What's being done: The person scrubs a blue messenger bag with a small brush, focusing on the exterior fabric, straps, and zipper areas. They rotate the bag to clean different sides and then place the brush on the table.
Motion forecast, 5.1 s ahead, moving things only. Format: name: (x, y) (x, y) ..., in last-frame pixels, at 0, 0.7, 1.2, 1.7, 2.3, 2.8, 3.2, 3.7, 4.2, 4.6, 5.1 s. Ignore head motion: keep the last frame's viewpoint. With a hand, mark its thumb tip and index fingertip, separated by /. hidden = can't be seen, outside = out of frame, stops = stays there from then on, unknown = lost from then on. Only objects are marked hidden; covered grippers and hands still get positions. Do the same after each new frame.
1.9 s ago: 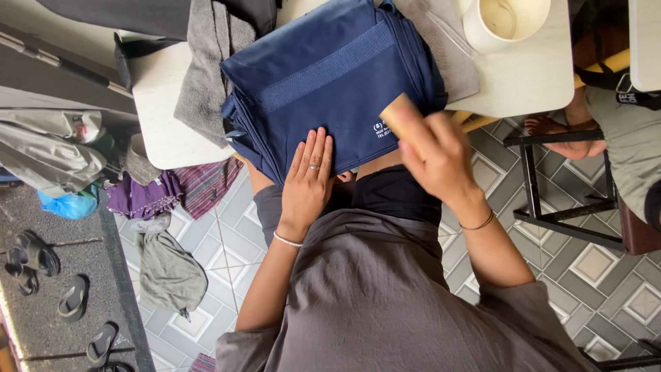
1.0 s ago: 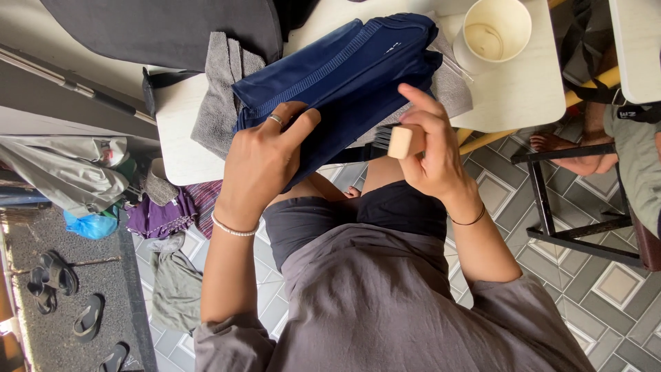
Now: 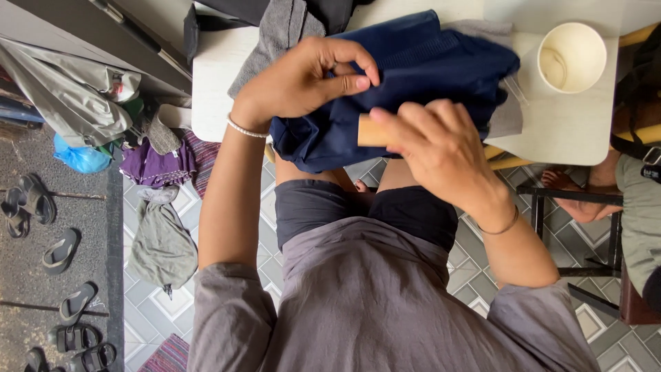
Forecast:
navy blue messenger bag: (398, 88) (397, 79) (395, 79) (387, 83) (402, 82) (403, 75) (390, 84) stops
wooden brush with black bristles: (388, 131) (367, 130) (380, 126) (414, 104) (547, 66) (426, 84) (463, 48) (380, 94) (384, 91) (367, 129) (566, 82)
left hand: (372, 83)/(376, 86) (365, 75)/(369, 79) (363, 71)/(368, 76) (361, 73)/(368, 81) (360, 67)/(370, 65) (382, 89)/(368, 70) (313, 120)/(304, 116) (304, 103)/(303, 117) (297, 86)/(292, 109) (300, 87)/(297, 111) (298, 88)/(303, 107)
right hand: (391, 132)/(375, 112) (375, 129)/(353, 112) (401, 121)/(377, 106) (429, 109)/(413, 87) (533, 84)/(581, 53) (443, 80)/(435, 60) (471, 51)/(479, 19) (389, 88)/(380, 70) (397, 94)/(376, 70) (381, 131)/(358, 116) (560, 102)/(612, 72)

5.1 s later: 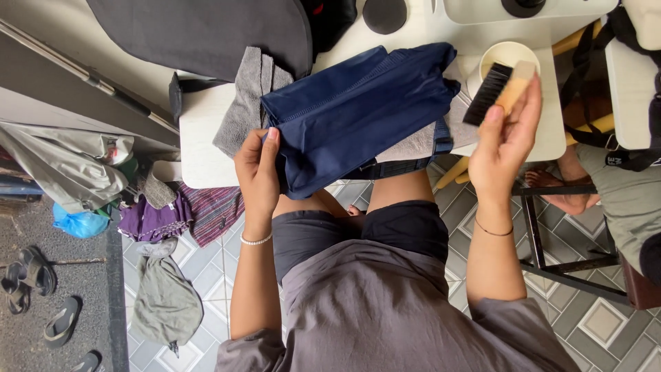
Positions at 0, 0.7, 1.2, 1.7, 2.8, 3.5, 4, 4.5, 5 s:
navy blue messenger bag: (356, 114) (375, 131) (404, 151) (365, 181) (317, 226) (331, 216) (317, 215) (321, 210) (314, 199)
wooden brush with black bristles: (500, 93) (482, 134) (490, 209) (411, 274) (371, 223) (364, 174) (326, 187) (314, 179) (322, 156)
left hand: (273, 132)/(280, 147) (329, 225)/(325, 212) (322, 226)/(314, 179) (319, 252)/(315, 213) (275, 231)/(263, 208) (317, 241)/(288, 203) (273, 219)/(274, 185) (298, 221)/(280, 189) (297, 222)/(291, 205)
right hand: (499, 110)/(534, 79) (454, 132)/(466, 119) (425, 208)/(466, 179) (362, 285)/(398, 243) (342, 251)/(361, 234) (372, 190)/(350, 164) (329, 188)/(308, 174) (318, 190)/(299, 164) (326, 169)/(314, 141)

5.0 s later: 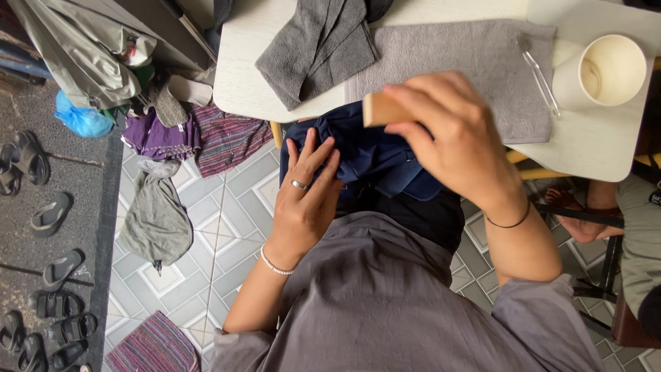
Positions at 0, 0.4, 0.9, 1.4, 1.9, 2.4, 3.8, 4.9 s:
navy blue messenger bag: (364, 155) (358, 148) (359, 139) (356, 138) (355, 136) (346, 146) (353, 138) (385, 147)
wooden brush with black bristles: (390, 109) (378, 107) (398, 104) (393, 96) (386, 64) (370, 104) (454, 57) (441, 64)
left hand: (336, 175)/(338, 155) (334, 169)/(340, 162) (320, 158)/(322, 161) (317, 158)/(322, 160) (317, 160)/(325, 157) (323, 158)/(326, 159) (325, 167)/(301, 147) (348, 171)/(348, 168)
right hand: (388, 124)/(389, 88) (379, 119)/(376, 91) (399, 113)/(387, 85) (388, 106)/(389, 79) (376, 79)/(389, 47) (361, 118)/(367, 85) (451, 69)/(476, 38) (443, 69)/(451, 31)

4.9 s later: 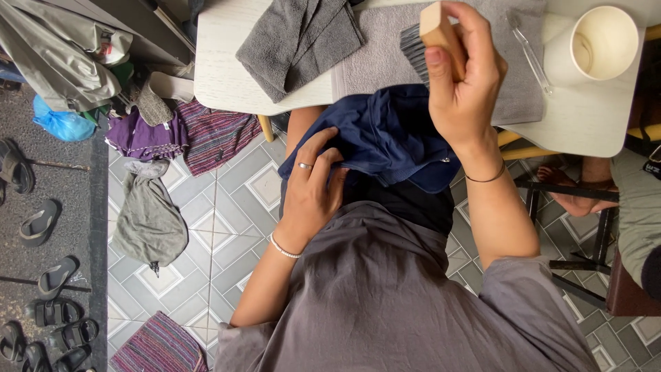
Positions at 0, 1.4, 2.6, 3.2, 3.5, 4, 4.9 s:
navy blue messenger bag: (377, 136) (405, 116) (376, 115) (376, 127) (398, 135) (396, 152) (360, 128)
wooden brush with black bristles: (432, 45) (550, 164) (489, 149) (598, 180) outside outside (383, 219)
left hand: (340, 163)/(340, 159) (322, 151)/(317, 156) (290, 77)/(317, 62) (272, 104)/(257, 98) (253, 86)/(251, 86) (401, 169)/(399, 134) (421, 165)/(424, 158)
right hand: (434, 50)/(441, 9) (503, 183)/(551, 152) (444, 150)/(471, 141) outside (614, 244)/outside (613, 283)/outside (350, 219)/(373, 216)

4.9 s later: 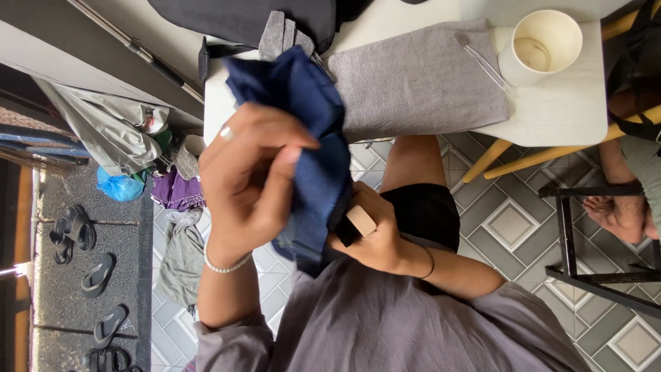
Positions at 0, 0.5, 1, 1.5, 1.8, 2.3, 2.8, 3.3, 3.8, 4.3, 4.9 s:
navy blue messenger bag: (299, 139) (379, 80) (375, 72) (367, 76) (364, 81) (363, 85) (362, 80) stops
wooden brush with black bristles: (355, 223) (430, 142) (468, 114) (422, 89) (415, 100) (414, 105) (412, 104) (405, 91) (411, 98) (417, 105) (365, 99)
left hand: (299, 145)/(315, 144) (469, 102)/(458, 72) (404, 105)/(394, 107) (393, 140)/(392, 130) (374, 129)/(388, 125) (369, 129)/(385, 115) (367, 128)/(382, 111) (348, 143)/(349, 136) (353, 127)/(355, 115) (345, 118)/(348, 111) (341, 139)/(342, 105)
right hand: (326, 226)/(345, 221) (377, 138)/(396, 125) (475, 117)/(468, 115) (414, 94)/(432, 73) (408, 114)/(415, 91) (406, 120)/(413, 94) (408, 116)/(418, 85) (404, 102)/(413, 73) (377, 93)/(387, 88) (407, 98)/(420, 97) (363, 111)/(358, 86)

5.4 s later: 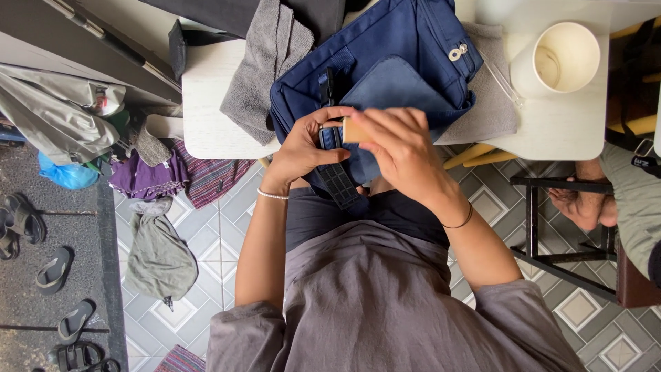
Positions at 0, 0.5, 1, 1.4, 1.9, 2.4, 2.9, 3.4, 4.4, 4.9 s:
wooden brush with black bristles: (364, 129) (364, 123) (367, 134) (378, 123) (369, 138) (372, 146) (397, 133) (593, 137) (572, 111) (572, 111)
left hand: (353, 157)/(355, 109) (351, 153)/(351, 107) (350, 157)/(350, 107) (348, 154)/(348, 105) (353, 157)/(353, 109) (353, 156)/(355, 107) (349, 156)/(352, 113) (392, 187)/(401, 169) (421, 171)/(430, 160) (336, 174)/(314, 170)
right hand: (361, 142)/(353, 115) (358, 135)/(357, 106) (363, 144)/(362, 120) (369, 133)/(377, 105) (363, 146)/(366, 119) (362, 156)/(370, 129) (393, 141)/(396, 120) (614, 132)/(593, 121) (427, 118)/(444, 88) (453, 116)/(463, 121)

